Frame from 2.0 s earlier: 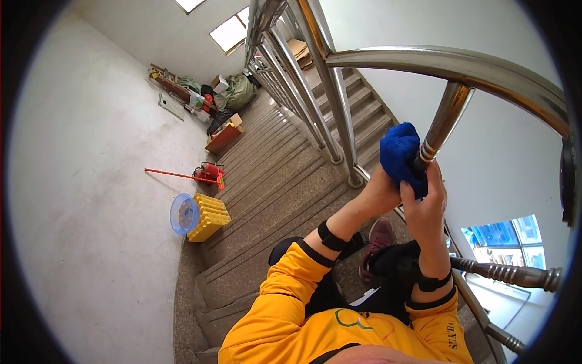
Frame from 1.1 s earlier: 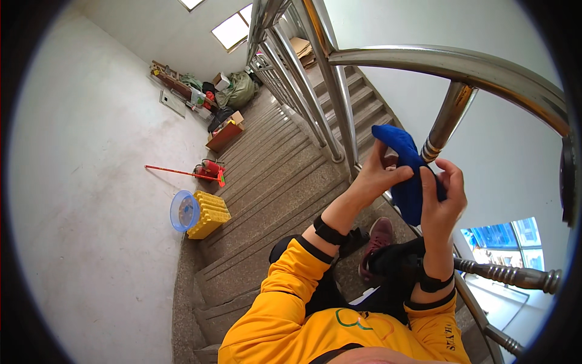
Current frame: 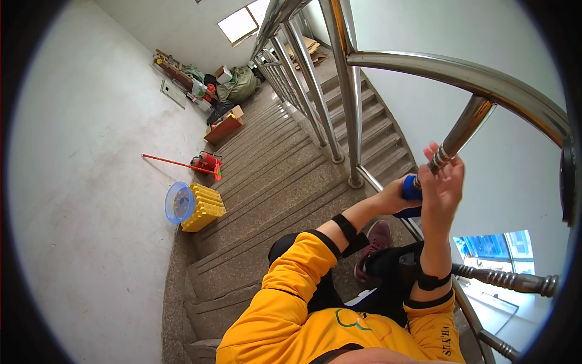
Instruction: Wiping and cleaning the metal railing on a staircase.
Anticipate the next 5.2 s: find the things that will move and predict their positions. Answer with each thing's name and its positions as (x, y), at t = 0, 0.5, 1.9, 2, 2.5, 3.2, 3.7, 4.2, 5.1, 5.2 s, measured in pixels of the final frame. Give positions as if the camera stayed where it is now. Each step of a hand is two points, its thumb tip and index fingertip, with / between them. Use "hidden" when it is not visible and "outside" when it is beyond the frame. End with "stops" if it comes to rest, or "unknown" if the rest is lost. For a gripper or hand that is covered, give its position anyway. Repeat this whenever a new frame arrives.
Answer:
left hand: (420, 205)/(423, 185) (426, 196)/(430, 160) (413, 208)/(412, 191) (415, 206)/(412, 189) (429, 200)/(428, 174) (414, 209)/(411, 191) (431, 196)/(430, 163) (414, 208)/(411, 190) (427, 200)/(424, 176) (424, 202)/(421, 180)
right hand: (425, 167)/(440, 150) (415, 164)/(419, 163) stops

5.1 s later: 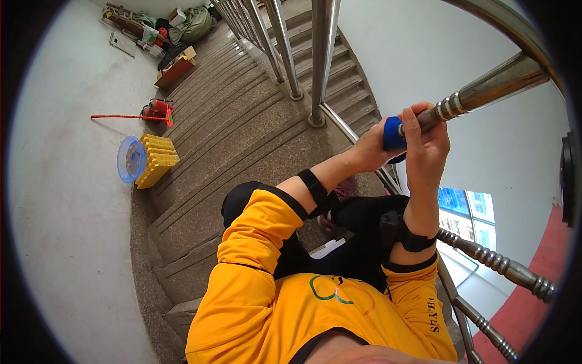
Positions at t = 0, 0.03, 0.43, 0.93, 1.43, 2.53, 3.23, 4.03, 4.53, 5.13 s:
blue cleaning cloth: (393, 135) (389, 137) (382, 142) (398, 130) (376, 144) (377, 145) (377, 143) (397, 130) (371, 146) (371, 143)
left hand: (407, 151)/(405, 124) (402, 152)/(400, 127) (391, 155)/(386, 136) (416, 149)/(419, 110) (384, 158)/(382, 136) (386, 157)/(383, 136) (384, 157)/(385, 135) (417, 150)/(421, 113) (377, 159)/(378, 137) (369, 155)/(377, 138)

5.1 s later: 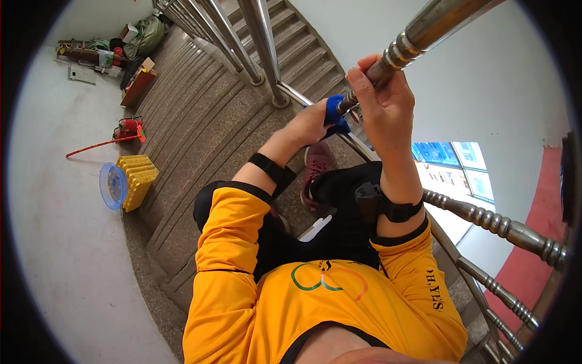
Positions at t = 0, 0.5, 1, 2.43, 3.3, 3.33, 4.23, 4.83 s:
blue cleaning cloth: (335, 113) (302, 91) (257, 79) (314, 102) (269, 117) (271, 118) (274, 122) (302, 114)
left hand: (335, 126)/(339, 105) (293, 87)/(299, 75) (177, 78)/(249, 39) (272, 96)/(274, 81) (201, 78)/(226, 63) (203, 79)/(229, 63) (195, 68)/(226, 48) (231, 66)/(263, 75)
right hand: (352, 74)/(361, 65) (352, 73)/(359, 65) (387, 85)/(408, 69) (341, 88)/(336, 83) (331, 98)/(299, 100) (334, 99)/(301, 102) (326, 123)/(308, 96) (329, 106)/(319, 88)

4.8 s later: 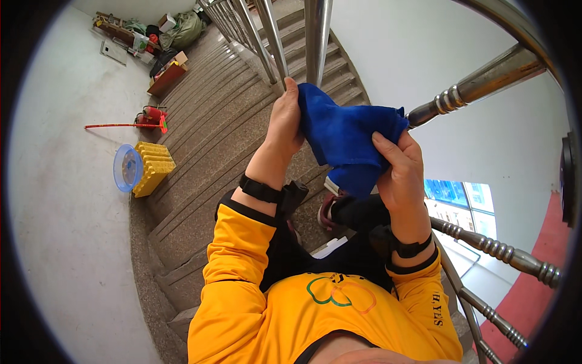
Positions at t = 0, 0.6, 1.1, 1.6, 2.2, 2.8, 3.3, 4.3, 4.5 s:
blue cleaning cloth: (347, 136) (331, 121) (322, 121) (365, 130) (355, 132) (328, 86) (420, 109) (417, 111) (386, 124)
left hand: (286, 78)/(312, 93) (286, 72)/(296, 65) (273, 73)/(294, 76) (327, 102)/(343, 113) (320, 104)/(333, 108) (295, 63)/(336, 56) (412, 72)/(426, 86) (421, 118)/(419, 95) (379, 100)/(388, 109)
right hand: (378, 134)/(371, 117) (366, 131)/(365, 117) (359, 134)/(358, 114) (386, 131)/(389, 110) (384, 130)/(386, 112) (431, 126)/(439, 121) (447, 133)/(446, 125) (415, 126)/(443, 102) (410, 125)/(444, 99)

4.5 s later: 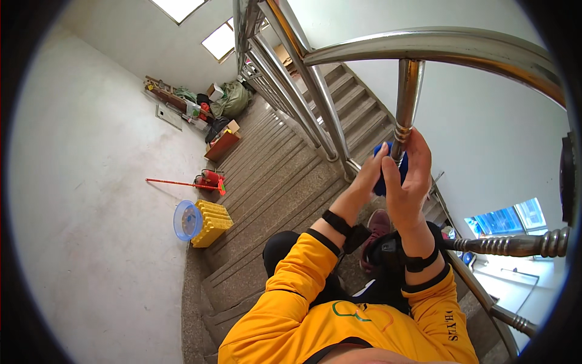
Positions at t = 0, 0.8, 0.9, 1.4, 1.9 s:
blue cleaning cloth: (389, 166) (395, 152) (388, 158) (367, 194) (376, 162)
left hand: (377, 147)/(390, 152) (373, 145)/(389, 147) (367, 143)/(386, 142) (375, 177)/(379, 176) (362, 147)/(380, 143)
right hand: (381, 160)/(406, 129) (379, 148)/(387, 137) (379, 145)/(385, 137) (372, 152)/(383, 141) (377, 149)/(385, 142)

